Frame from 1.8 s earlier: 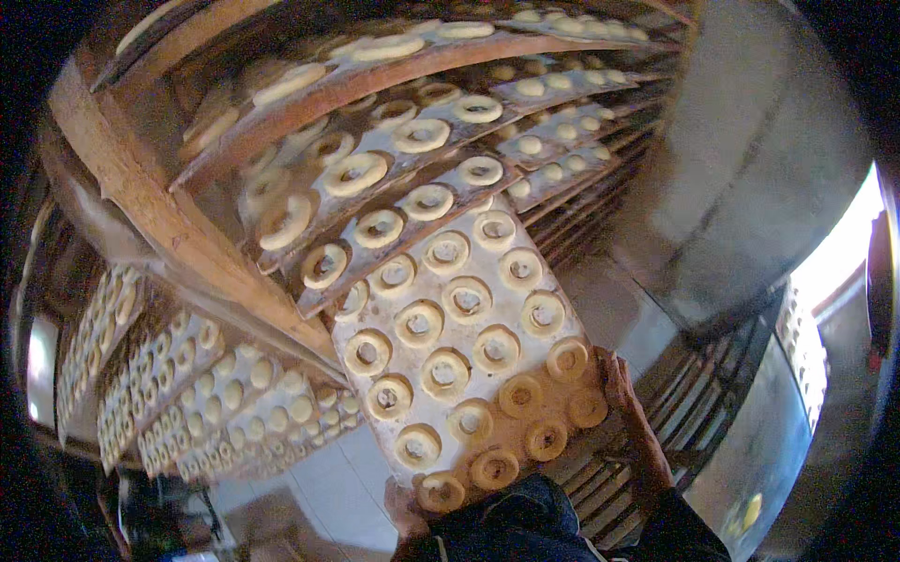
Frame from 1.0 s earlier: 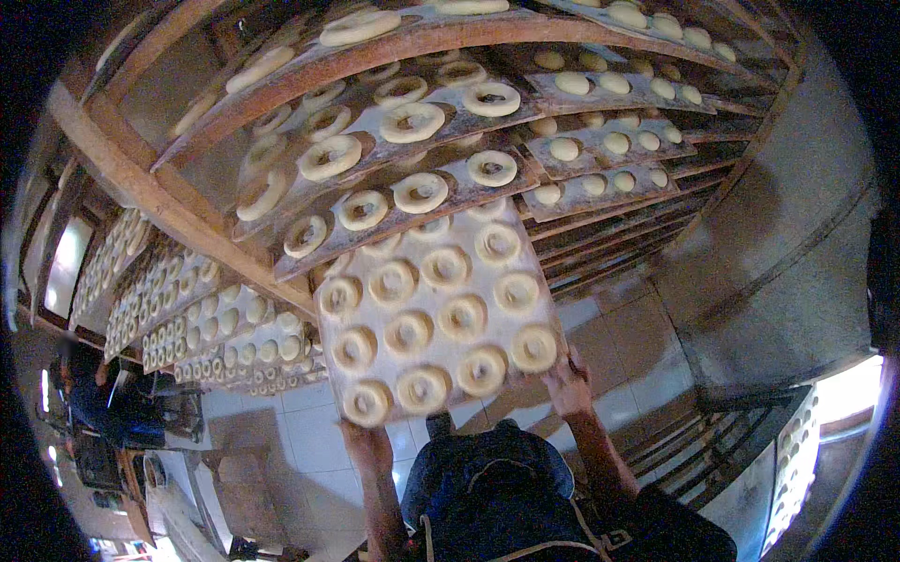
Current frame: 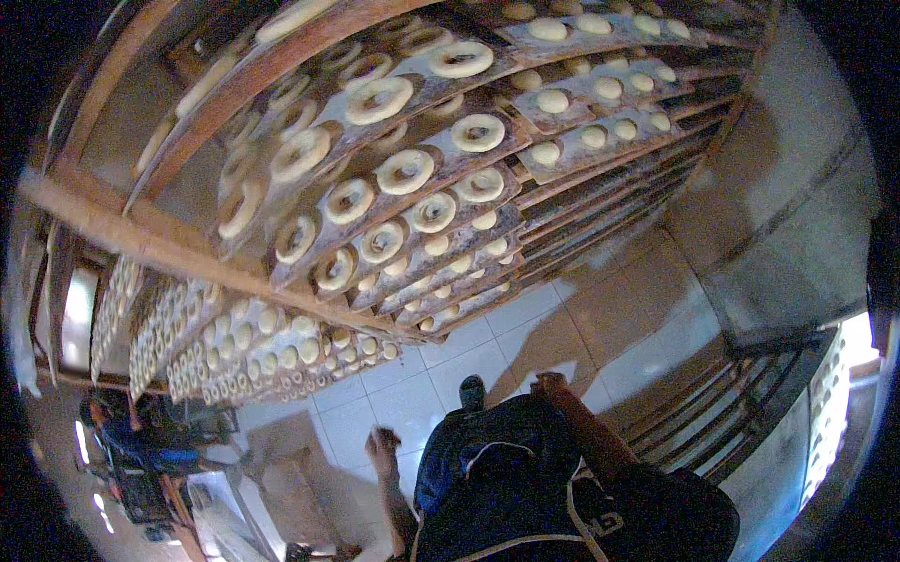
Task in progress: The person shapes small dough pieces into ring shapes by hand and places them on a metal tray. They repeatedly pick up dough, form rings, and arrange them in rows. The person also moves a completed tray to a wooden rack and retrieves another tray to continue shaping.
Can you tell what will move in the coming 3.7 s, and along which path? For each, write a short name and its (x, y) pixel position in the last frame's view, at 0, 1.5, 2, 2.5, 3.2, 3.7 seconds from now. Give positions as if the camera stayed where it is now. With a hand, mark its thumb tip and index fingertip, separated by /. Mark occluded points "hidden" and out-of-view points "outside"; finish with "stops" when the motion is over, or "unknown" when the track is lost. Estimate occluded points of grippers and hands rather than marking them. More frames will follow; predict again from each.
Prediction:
tray of dough balls: (436, 256) (528, 341) (481, 555) outside outside outside
tray of dough balls: (447, 278) (447, 278) (447, 278) (447, 278) (447, 278) (477, 172)
left hand: (378, 430)/(388, 435) (455, 293)/(471, 305) (517, 477)/(523, 483) outside (424, 251)/(430, 260) (392, 239)/(401, 251)
right hand: (525, 377)/(531, 375) (517, 447)/(515, 444) (341, 513)/(352, 517) (364, 495)/(371, 507) (472, 423)/(467, 419) (460, 205)/(466, 212)

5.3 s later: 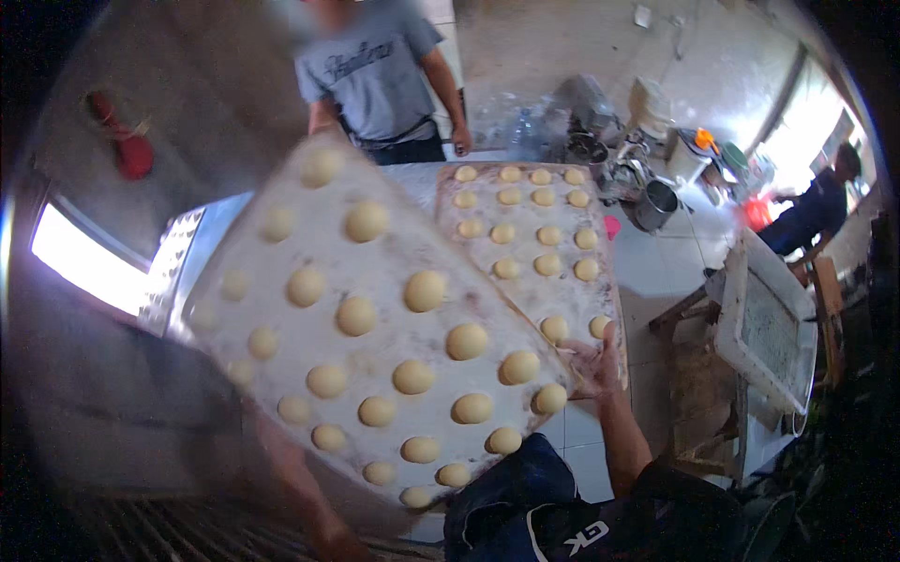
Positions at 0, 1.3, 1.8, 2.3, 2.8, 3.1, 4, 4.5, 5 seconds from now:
tray of dough balls: (380, 330) (415, 361) (415, 361) (415, 361) (415, 361) (415, 361) hidden hidden hidden
tray of dough balls: outside outside outside (318, 555) (362, 335) (448, 293) (470, 302) stops
dough piece: hidden hidden hidden hidden (401, 493) (401, 493) (404, 419) (269, 313) (260, 327)
dough piece: hidden hidden hidden hidden (430, 469) (430, 469) (434, 422) (328, 291) (316, 311)
left hand: (266, 403)/(270, 392) outside outside outside (254, 409)/(270, 391) (337, 275)/(340, 273) (391, 422)/(387, 399) (279, 317)/(269, 305) (303, 317)/(308, 309)
right hand: (610, 325)/(549, 343) (369, 544)/(361, 545) outside (326, 485)/(328, 482) (594, 343)/(542, 343) (594, 364)/(586, 363) (413, 425)/(422, 408) (328, 289)/(333, 277) (310, 317)/(320, 294)

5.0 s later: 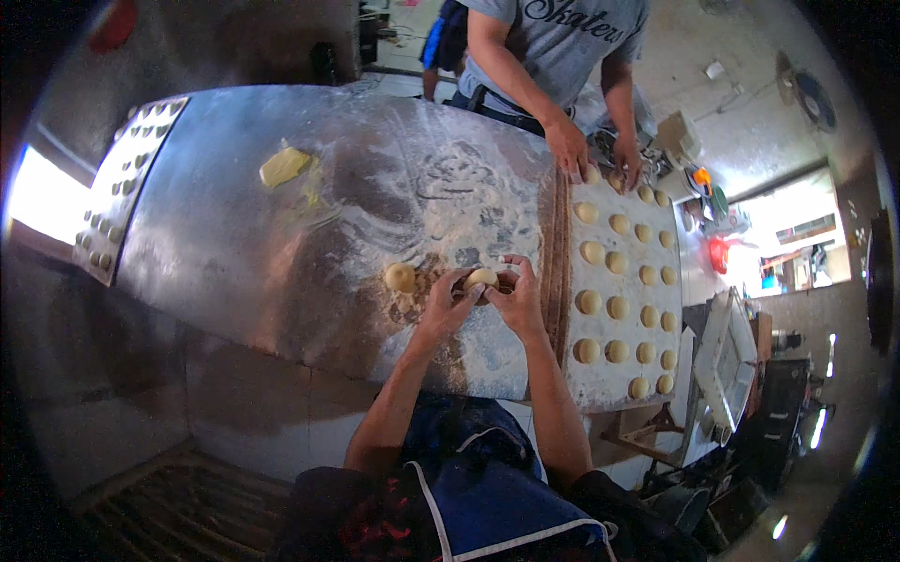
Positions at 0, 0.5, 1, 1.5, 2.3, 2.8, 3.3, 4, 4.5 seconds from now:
dough piece: (482, 278) (526, 311) (570, 364) (583, 403) (582, 406) (572, 423) stops
dough piece: (586, 350) (586, 350) (586, 350) (586, 350) (586, 350) (574, 370) (460, 342) (426, 331) (426, 331)
dough piece: (616, 351) (616, 351) (616, 351) (616, 351) (616, 351) (601, 362) (518, 348) (513, 357) (567, 368)
left hand: (477, 287)/(474, 274) (511, 313)/(512, 295) (561, 339)/(559, 347) (570, 374)/(566, 370) (540, 380)/(539, 365) (572, 384)/(572, 368) (473, 353)/(466, 331) (503, 350)/(502, 333) (562, 356)/(555, 350)
right hand: (485, 288)/(502, 260) (549, 290)/(529, 301) (569, 345)/(551, 350) (583, 392)/(575, 394) (574, 419)/(584, 405) (601, 373)/(609, 359) (517, 355)/(524, 340) (512, 374)/(526, 340) (591, 350)/(564, 362)

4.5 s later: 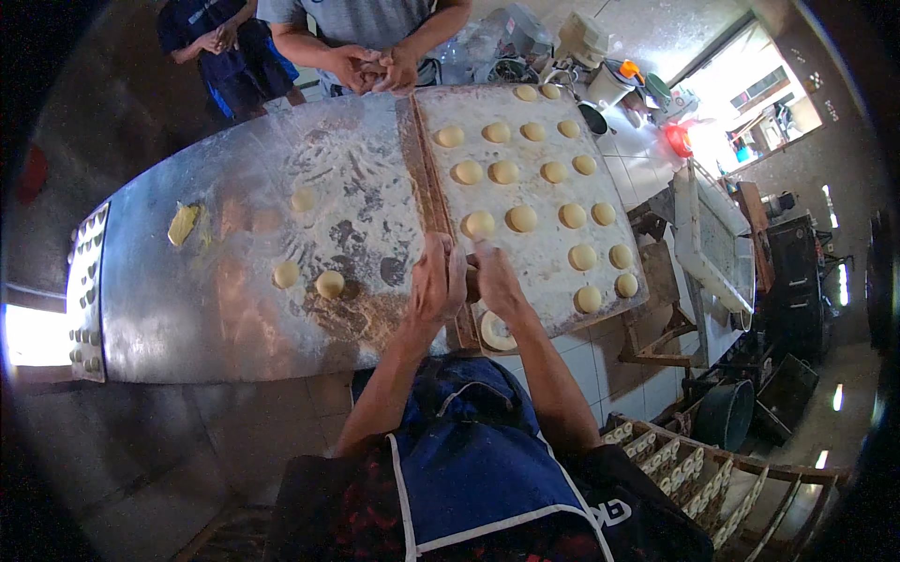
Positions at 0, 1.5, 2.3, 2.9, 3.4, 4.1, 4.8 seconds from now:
dough piece: (468, 267) (502, 283) (492, 272) stops
dough piece: (588, 299) (588, 299) (563, 306) (371, 252) (401, 268) (516, 274) (541, 301)
left hand: (449, 254)/(443, 252) (467, 256)/(470, 261) (403, 280)/(396, 269) (366, 268)/(362, 261) (401, 271)/(396, 251) (502, 261)/(495, 255) (535, 285)/(527, 276)
right hand: (483, 238)/(468, 263) (519, 281)/(514, 287) (552, 309)/(564, 293) (383, 254)/(389, 236) (412, 266)/(401, 244) (530, 245)/(512, 273) (561, 284)/(541, 308)

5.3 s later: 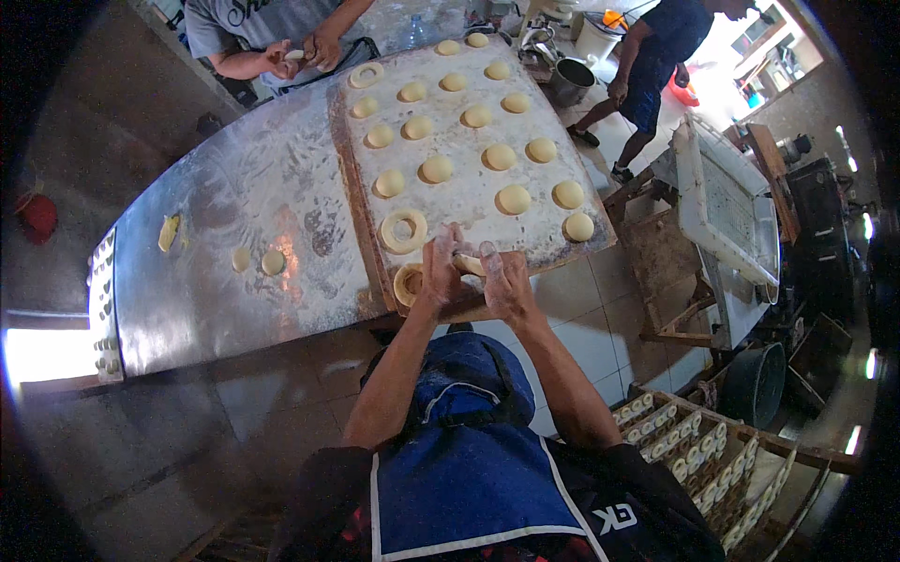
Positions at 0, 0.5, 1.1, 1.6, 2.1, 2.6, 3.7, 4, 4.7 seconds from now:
dough piece: (513, 200) (513, 200) (513, 202) (343, 260) (341, 265) (362, 242) (466, 245) (470, 243) (462, 210)
left hand: (460, 239)/(459, 237) (464, 245)/(455, 231) (435, 257)/(424, 243) (284, 302)/(281, 296) (333, 267)/(339, 258) (349, 243)/(351, 227) (443, 220)/(450, 223) (449, 214)/(459, 224) (452, 204)/(442, 188)
right hand: (483, 244)/(488, 273) (483, 266)/(487, 261) (514, 213)/(519, 192) (347, 255)/(347, 240) (346, 269)/(349, 254) (377, 218)/(379, 230) (475, 219)/(478, 253) (480, 221)/(484, 251) (569, 227)/(593, 208)

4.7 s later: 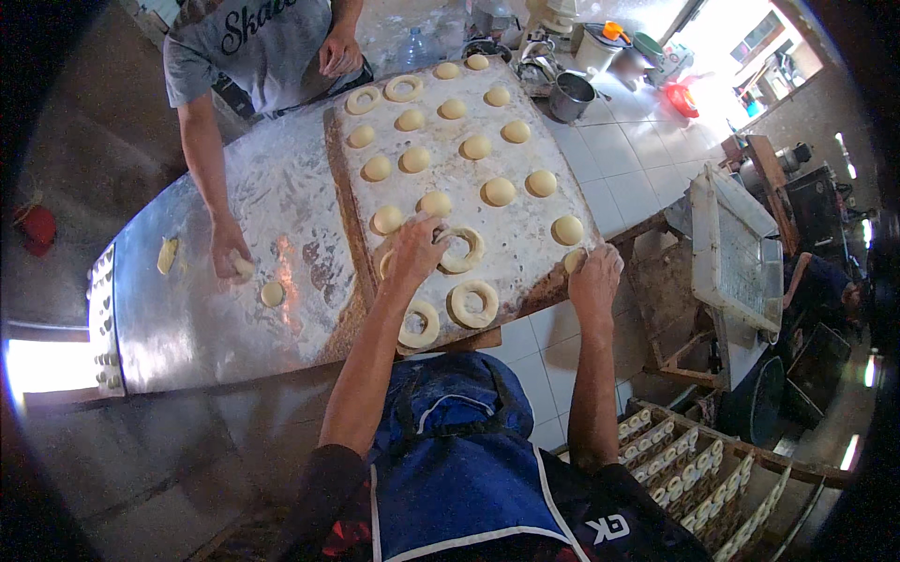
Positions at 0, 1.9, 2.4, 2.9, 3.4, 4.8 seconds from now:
dough piece: (575, 261) (326, 277) (417, 269) (467, 275) (524, 288) (528, 284)
dough piece: (568, 229) (568, 229) (568, 229) (568, 229) (568, 229) (309, 305)
left hand: (451, 240)/(440, 224) (302, 273)/(301, 259) (402, 255)/(405, 256) (465, 252)/(462, 253) (509, 256)/(508, 260) (292, 318)/(289, 309)
right hand: (568, 262)/(593, 241) (347, 233)/(339, 267) (432, 240)/(427, 269) (491, 246)/(477, 283) (537, 284)/(535, 289) (322, 309)/(321, 292)

